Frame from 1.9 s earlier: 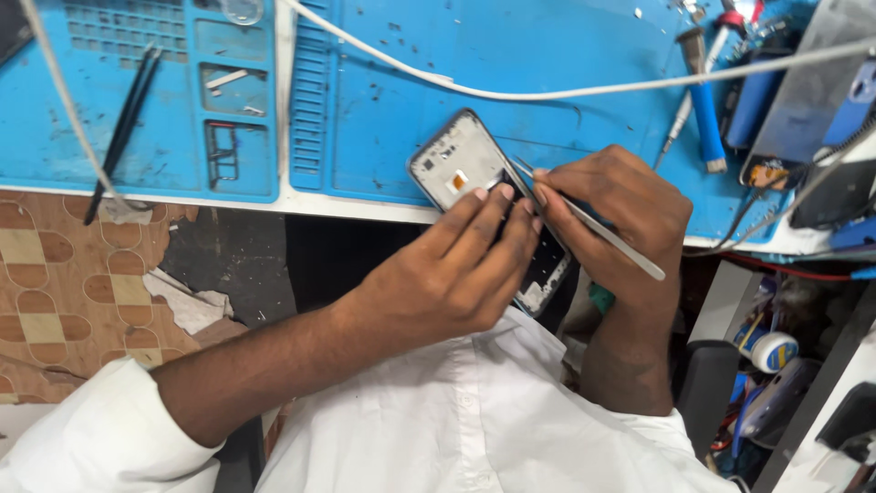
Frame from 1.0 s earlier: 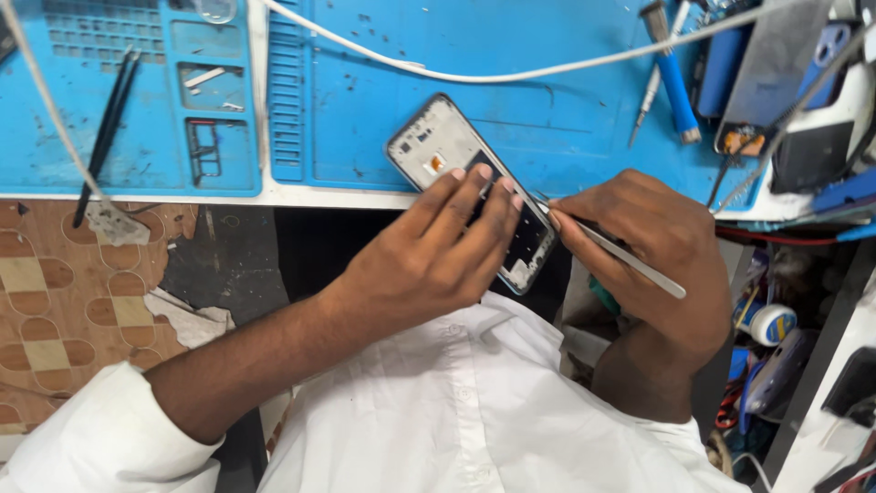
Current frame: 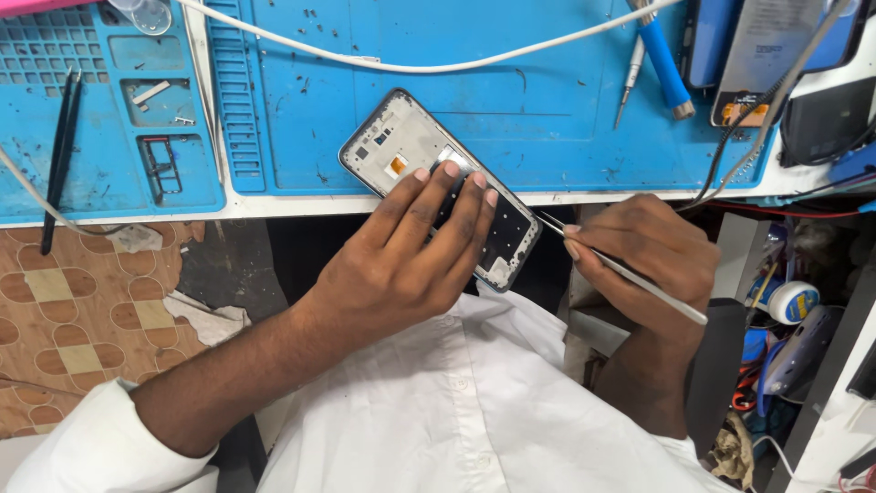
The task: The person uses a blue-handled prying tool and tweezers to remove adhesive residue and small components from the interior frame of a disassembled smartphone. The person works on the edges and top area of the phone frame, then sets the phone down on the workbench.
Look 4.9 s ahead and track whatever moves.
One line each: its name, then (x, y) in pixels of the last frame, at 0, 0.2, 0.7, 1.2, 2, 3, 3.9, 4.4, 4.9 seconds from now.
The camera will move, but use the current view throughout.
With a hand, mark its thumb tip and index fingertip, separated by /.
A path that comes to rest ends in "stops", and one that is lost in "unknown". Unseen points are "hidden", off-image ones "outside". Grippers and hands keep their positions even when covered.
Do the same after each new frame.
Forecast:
disassembled smartphone frame: (441, 189) (438, 190) (434, 187) (442, 194) (470, 258) (429, 247) stops
silver tweezers: (623, 270) (603, 268) (610, 269) (543, 201) (583, 202) (532, 176) (574, 187) (519, 175) (567, 178)
left hand: (464, 233)/(484, 197) (466, 230)/(482, 195) (465, 230)/(480, 194) (465, 229)/(476, 193) (460, 292)/(500, 273) (409, 278)/(442, 234) (413, 279)/(442, 233) stops
right hand: (565, 244)/(579, 232) (546, 237)/(561, 241) (559, 242)/(571, 230) (489, 169)/(496, 156) (526, 168)/(528, 152) (469, 167)/(470, 143) (508, 173)/(511, 149) (461, 167)/(457, 141) (504, 166)/(505, 144)

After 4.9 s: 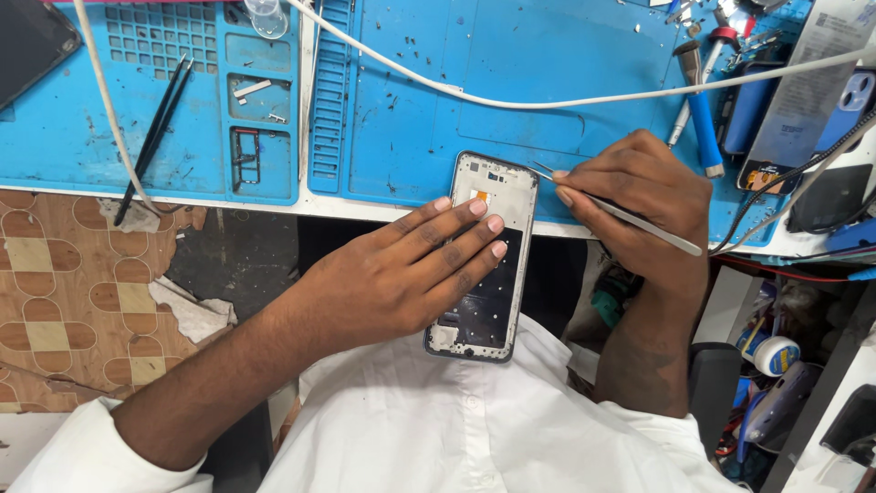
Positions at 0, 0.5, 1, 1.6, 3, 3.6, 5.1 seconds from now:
disassembled smartphone frame: (482, 256) (482, 259) (510, 262) (511, 261) (504, 262) (496, 260) (494, 249)
silver tweezers: (615, 210) (576, 204) (601, 238) (595, 237) (621, 211) (573, 185) (631, 370)
left hand: (458, 290)/(495, 243) (472, 291)/(504, 254) (494, 289)/(514, 250) (502, 286)/(521, 249) (487, 295)/(518, 257) (478, 292)/(506, 259) (485, 283)/(512, 247)
right hand: (555, 193)/(561, 174) (523, 189)/(524, 164) (562, 204)/(568, 191) (559, 199)/(570, 192) (566, 186)/(572, 176) (509, 181)/(509, 159) (582, 361)/(577, 340)

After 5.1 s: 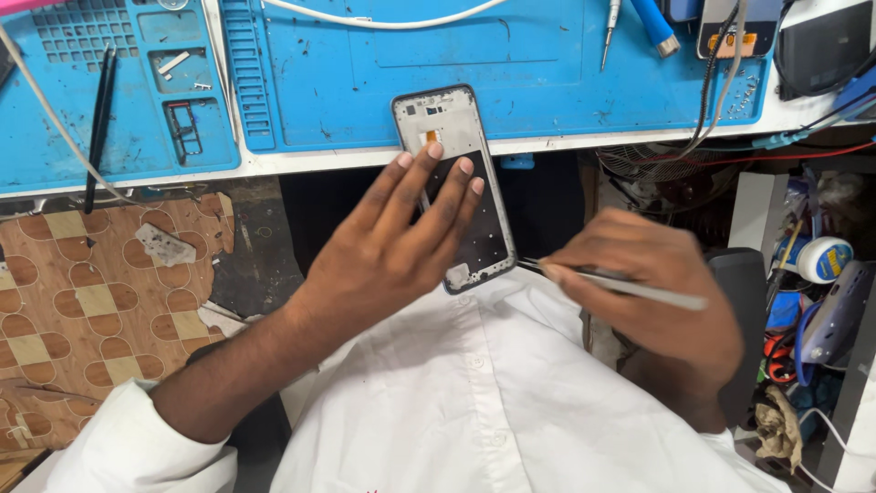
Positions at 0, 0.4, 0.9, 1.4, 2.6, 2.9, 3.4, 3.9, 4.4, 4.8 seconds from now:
disassembled smartphone frame: (456, 189) (471, 235) (424, 178) (422, 141) (421, 150) (421, 150) (423, 151) (423, 149) (406, 136) (403, 140)
silver tweezers: (613, 283) (657, 158) (546, 175) (529, 184) (567, 172) (566, 175) (564, 174) (580, 151) (584, 137) (564, 127)
left hand: (455, 226)/(473, 182) (447, 257)/(489, 237) (406, 212)/(401, 152) (396, 181)/(416, 137) (423, 211)/(448, 163) (423, 210)/(447, 162) (423, 213)/(449, 162) (419, 206)/(432, 164) (400, 190)/(415, 159) (399, 194)/(414, 162)
right hand: (560, 283)/(553, 265) (611, 140)/(604, 108) (494, 158)/(494, 135) (485, 172)/(487, 143) (533, 149)/(539, 118) (533, 149)/(537, 124) (535, 142)/(534, 121) (539, 131)/(534, 104) (539, 141)/(532, 111) (517, 137)/(506, 110)

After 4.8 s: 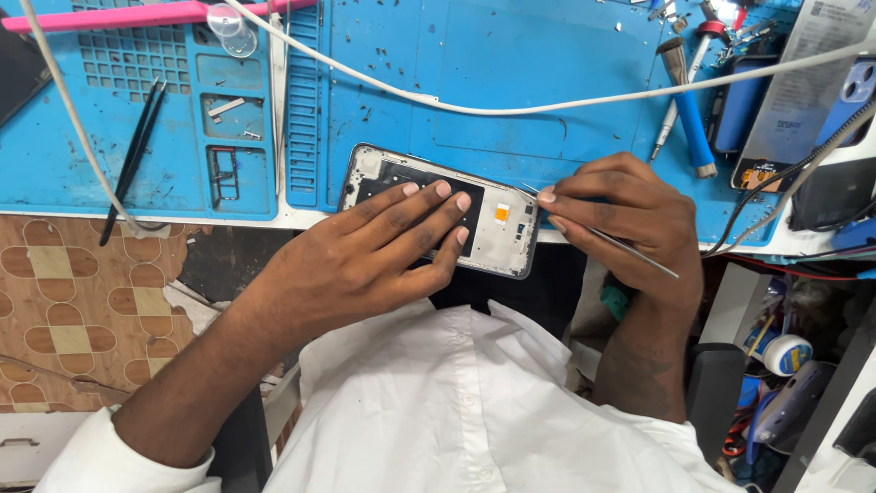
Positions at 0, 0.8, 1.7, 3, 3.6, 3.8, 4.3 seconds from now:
silver tweezers: (601, 231) (470, 195) (584, 221) (537, 206) (445, 174) (453, 175) (450, 185)
left hand: (425, 262)/(447, 237) (427, 265)/(430, 243) (427, 252)/(451, 226) (430, 255)/(446, 233) (430, 255)/(429, 239) (431, 257)/(433, 240) (440, 250)/(437, 236)
right hand: (551, 226)/(547, 204) (434, 193)/(406, 162) (534, 214)/(526, 185) (490, 204)/(476, 171) (402, 167)/(388, 144) (409, 165)/(398, 149) (402, 183)/(395, 167)

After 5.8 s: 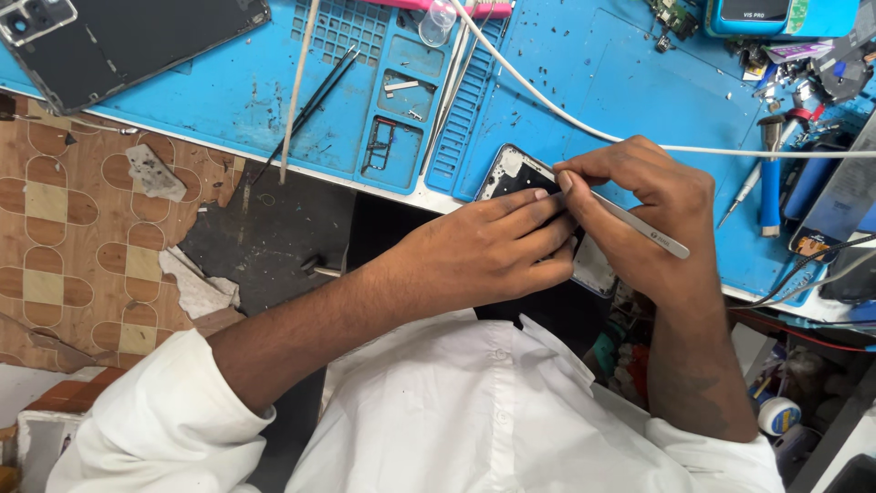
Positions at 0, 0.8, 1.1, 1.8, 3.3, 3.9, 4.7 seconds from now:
disassembled smartphone frame: (554, 222) (554, 217) (561, 228) (561, 227) (567, 229) (585, 256) (576, 258)
silver tweezers: (615, 211) (607, 181) (609, 225) (593, 217) (587, 242) (844, 237) (734, 200)
blue-handled brush tool: (771, 179) (771, 179) (771, 179) (771, 179) (771, 179) (771, 179) (793, 170)
left hand: (539, 259)/(546, 249) (553, 257)/(583, 230) (557, 269)/(578, 253) (556, 267)/(576, 256) (548, 269)/(548, 266) (567, 292)/(606, 276) (545, 286)/(591, 278)
right hand: (567, 177)/(563, 164) (555, 163)/(559, 146) (557, 201)/(562, 182) (540, 206)/(541, 189) (539, 219)/(540, 199) (779, 207)/(769, 235) (776, 196)/(807, 184)

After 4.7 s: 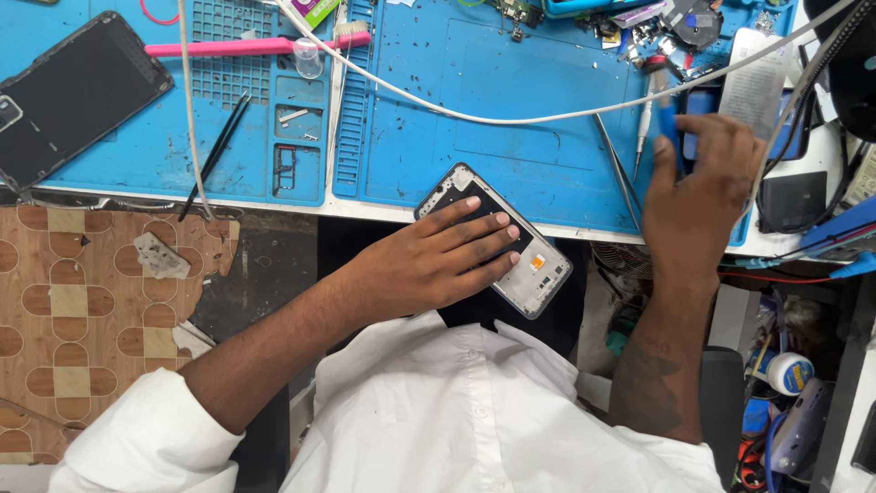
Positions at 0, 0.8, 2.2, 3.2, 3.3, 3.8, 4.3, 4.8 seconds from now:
blue-handled brush tool: (668, 120) (608, 194) (472, 146) (538, 179) (520, 178) (549, 197) (577, 223) (597, 241)
right hand: (666, 147)/(684, 129) (596, 180)/(594, 189) (486, 166)/(480, 128) (491, 171)/(496, 159) (491, 173)/(496, 161) (507, 197)/(508, 181) (531, 220)/(530, 202) (558, 239)/(558, 224)

